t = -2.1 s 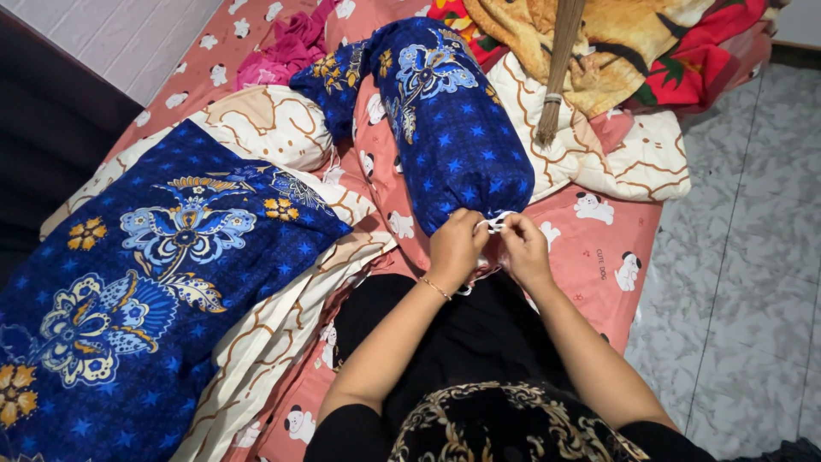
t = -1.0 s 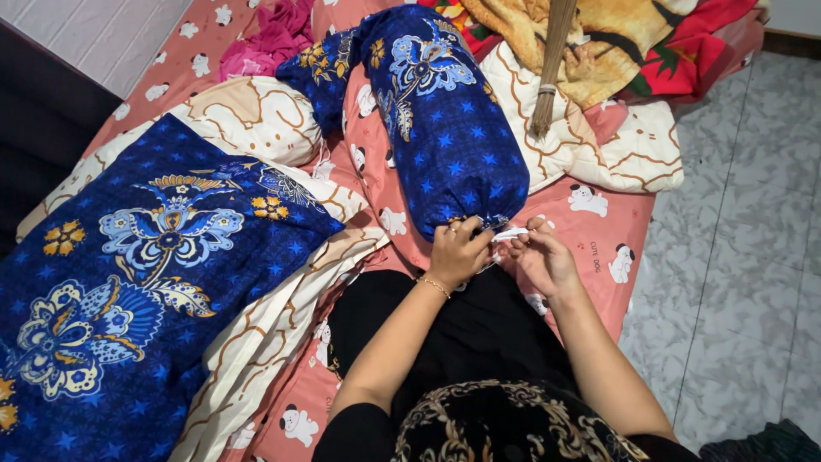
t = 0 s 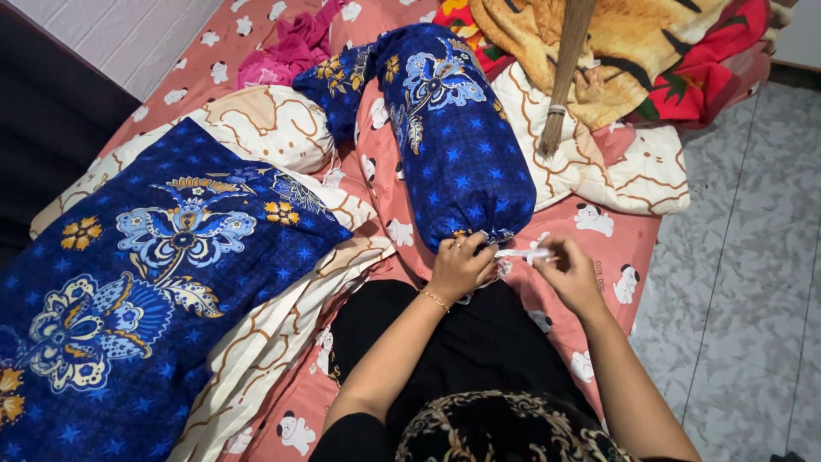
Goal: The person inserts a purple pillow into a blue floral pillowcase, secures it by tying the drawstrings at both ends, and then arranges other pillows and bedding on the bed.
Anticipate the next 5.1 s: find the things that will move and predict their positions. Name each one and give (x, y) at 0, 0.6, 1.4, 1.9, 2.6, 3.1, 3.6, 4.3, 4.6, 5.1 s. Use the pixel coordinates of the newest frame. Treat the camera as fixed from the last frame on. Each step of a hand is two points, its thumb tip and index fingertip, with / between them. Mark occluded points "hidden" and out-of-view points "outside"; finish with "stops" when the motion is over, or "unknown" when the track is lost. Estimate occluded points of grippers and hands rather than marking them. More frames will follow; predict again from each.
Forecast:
blue floral bolster: (455, 128) (429, 107) (469, 51) (484, 13) (419, 79) (430, 72) (430, 70) (422, 70) (414, 63) (429, 96)
left hand: (494, 258)/(496, 246) (453, 235)/(398, 194) (417, 29)/(409, 13) (451, 55)/(388, 1) (383, 42)/(348, 18) (457, 186)/(457, 189) (495, 233)/(469, 199) (508, 194)/(499, 183) (508, 213)/(502, 202) (420, 75)/(387, 71)
right hand: (534, 262)/(540, 249) (518, 172)/(510, 166) (542, 32)/outside unknown

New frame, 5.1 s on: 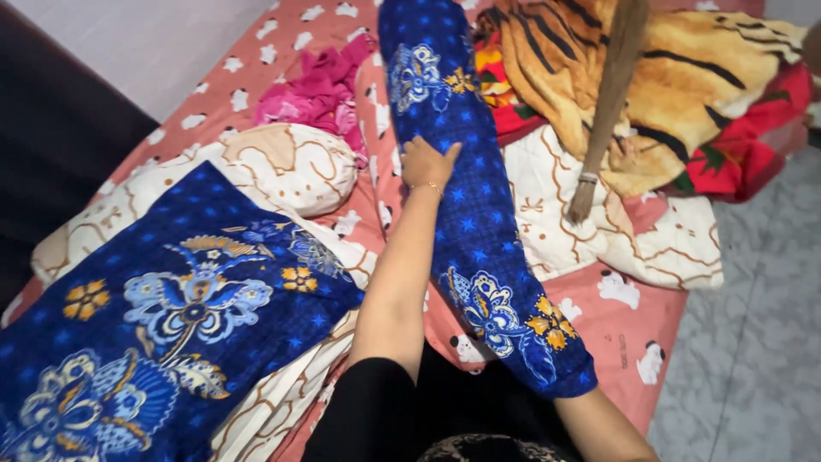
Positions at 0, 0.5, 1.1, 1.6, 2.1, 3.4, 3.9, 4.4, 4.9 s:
blue floral bolster: (464, 173) (465, 170) (457, 176) (460, 201) (470, 203) (473, 210) (474, 218) (464, 211) (472, 214)
left hand: (453, 147)/(420, 140) (453, 152)/(436, 141) (486, 347)/(468, 320) (450, 369)/(442, 344) (499, 381)/(497, 350) (565, 398)/(549, 379) (499, 358)/(497, 355) (489, 365)/(488, 356) (508, 389)/(480, 360)
right hand: (489, 302)/(482, 293) (485, 308)/(477, 296) (543, 340)/(561, 309) (546, 335)/(562, 318) (534, 395)/(537, 387) unknown

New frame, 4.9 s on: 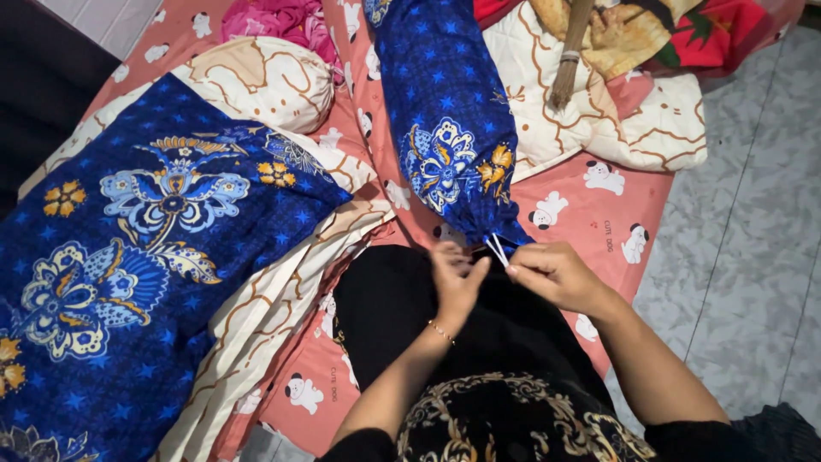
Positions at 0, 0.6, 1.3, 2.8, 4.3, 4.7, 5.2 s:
left hand: (489, 258)/(461, 238) (466, 255)/(470, 250) (492, 262)/(492, 255) (490, 217)/(493, 213) (468, 210)/(462, 208) (469, 199)/(467, 186) (457, 235)/(461, 238)
right hand: (512, 271)/(517, 275) (553, 229)/(554, 237) (509, 179)/(510, 176) (424, 259)/(423, 224) (563, 100)/(557, 94) (597, 226)/(598, 219) (516, 295)/(503, 292)

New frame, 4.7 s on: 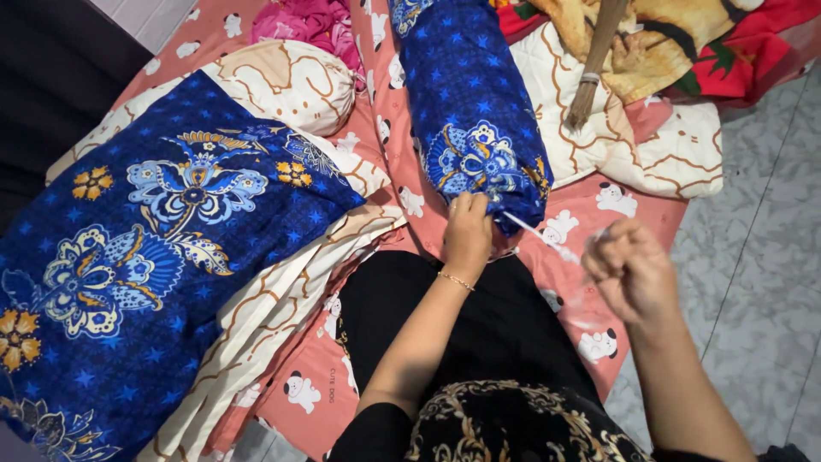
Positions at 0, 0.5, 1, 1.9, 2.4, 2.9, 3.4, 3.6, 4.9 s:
blue floral bolster: (464, 80) (455, 94) (454, 93) (455, 92) (457, 97) (454, 89) (450, 94) (449, 93) (452, 100)
left hand: (487, 213)/(487, 199) (472, 248)/(476, 251) (471, 259)/(477, 271) (474, 259)/(476, 248) (465, 263)/(461, 258) (469, 259)/(463, 252) (466, 260)/(460, 246) (469, 265)/(461, 255) (452, 261)/(465, 259)
right hand: (617, 246)/(618, 239) (529, 311)/(516, 307) (500, 271)/(495, 275) (482, 263)/(486, 252) (494, 249)/(497, 246) (473, 277)/(476, 249) (583, 268)/(573, 273) (594, 262)/(580, 273) (490, 273)/(488, 267)

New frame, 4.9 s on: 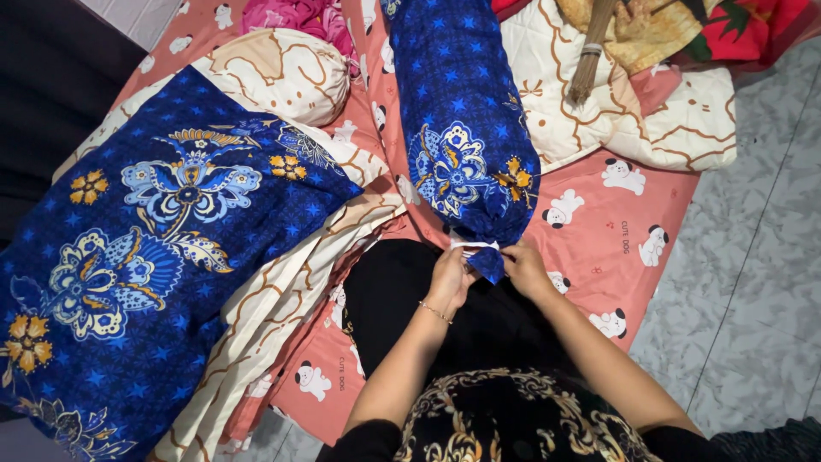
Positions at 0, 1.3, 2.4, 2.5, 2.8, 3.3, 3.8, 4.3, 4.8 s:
blue floral bolster: (454, 77) (458, 78) (452, 78) (453, 75) (459, 74) (458, 76) (458, 60) (434, 56) (442, 55)
left hand: (460, 245)/(473, 243) (482, 263)/(474, 247) (452, 226)/(457, 232) (444, 228)/(448, 232) (429, 220)/(434, 227) (459, 237)/(452, 223) (469, 221)/(448, 199) (447, 190)/(407, 173) (430, 199)/(399, 160)
right hand: (499, 256)/(497, 251) (500, 250)/(494, 242) (514, 241)/(514, 238) (524, 238)/(524, 235) (551, 235)/(551, 232) (530, 234)/(539, 211) (496, 174)/(535, 132) (486, 174)/(484, 154) outside

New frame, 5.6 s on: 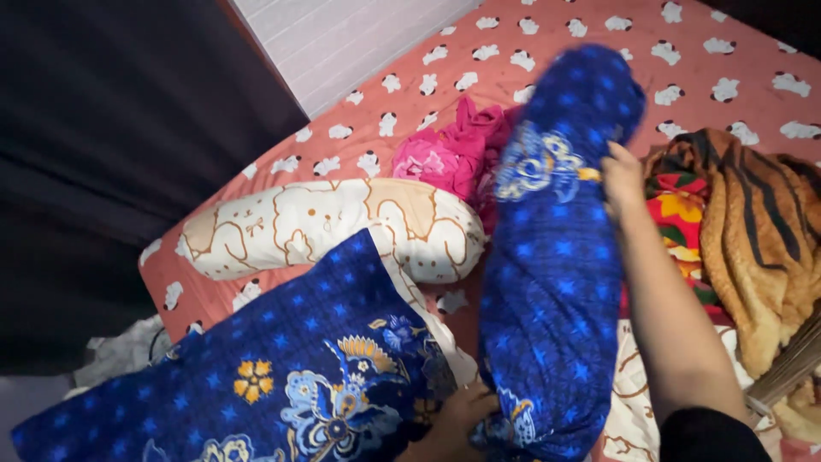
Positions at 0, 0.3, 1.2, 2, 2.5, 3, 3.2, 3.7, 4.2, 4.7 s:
blue floral bolster: (554, 250) (469, 154) (594, 228) (705, 322) outside hidden hidden hidden hidden hidden
blue floral rectangular pillow: (250, 417) (250, 417) (250, 417) (250, 417) (250, 417) (286, 394) (272, 397) (331, 379) (576, 280) (555, 289)
left hand: (500, 438)/(506, 406) (502, 424)/(500, 379) (498, 403)/(487, 328) (481, 382)/(482, 331) (466, 407)/(446, 388) outside outside outside/(245, 432) (439, 331)/(436, 305) (450, 334)/(434, 331)
right hand: (603, 163)/(595, 143) (530, 147)/(524, 130) (520, 347)/(525, 307) (638, 384)/(651, 344) (510, 355)/(516, 325) (420, 346)/(437, 323) (412, 349)/(417, 331) (519, 352)/(530, 309) (798, 321)/outside (573, 335)/(609, 298)

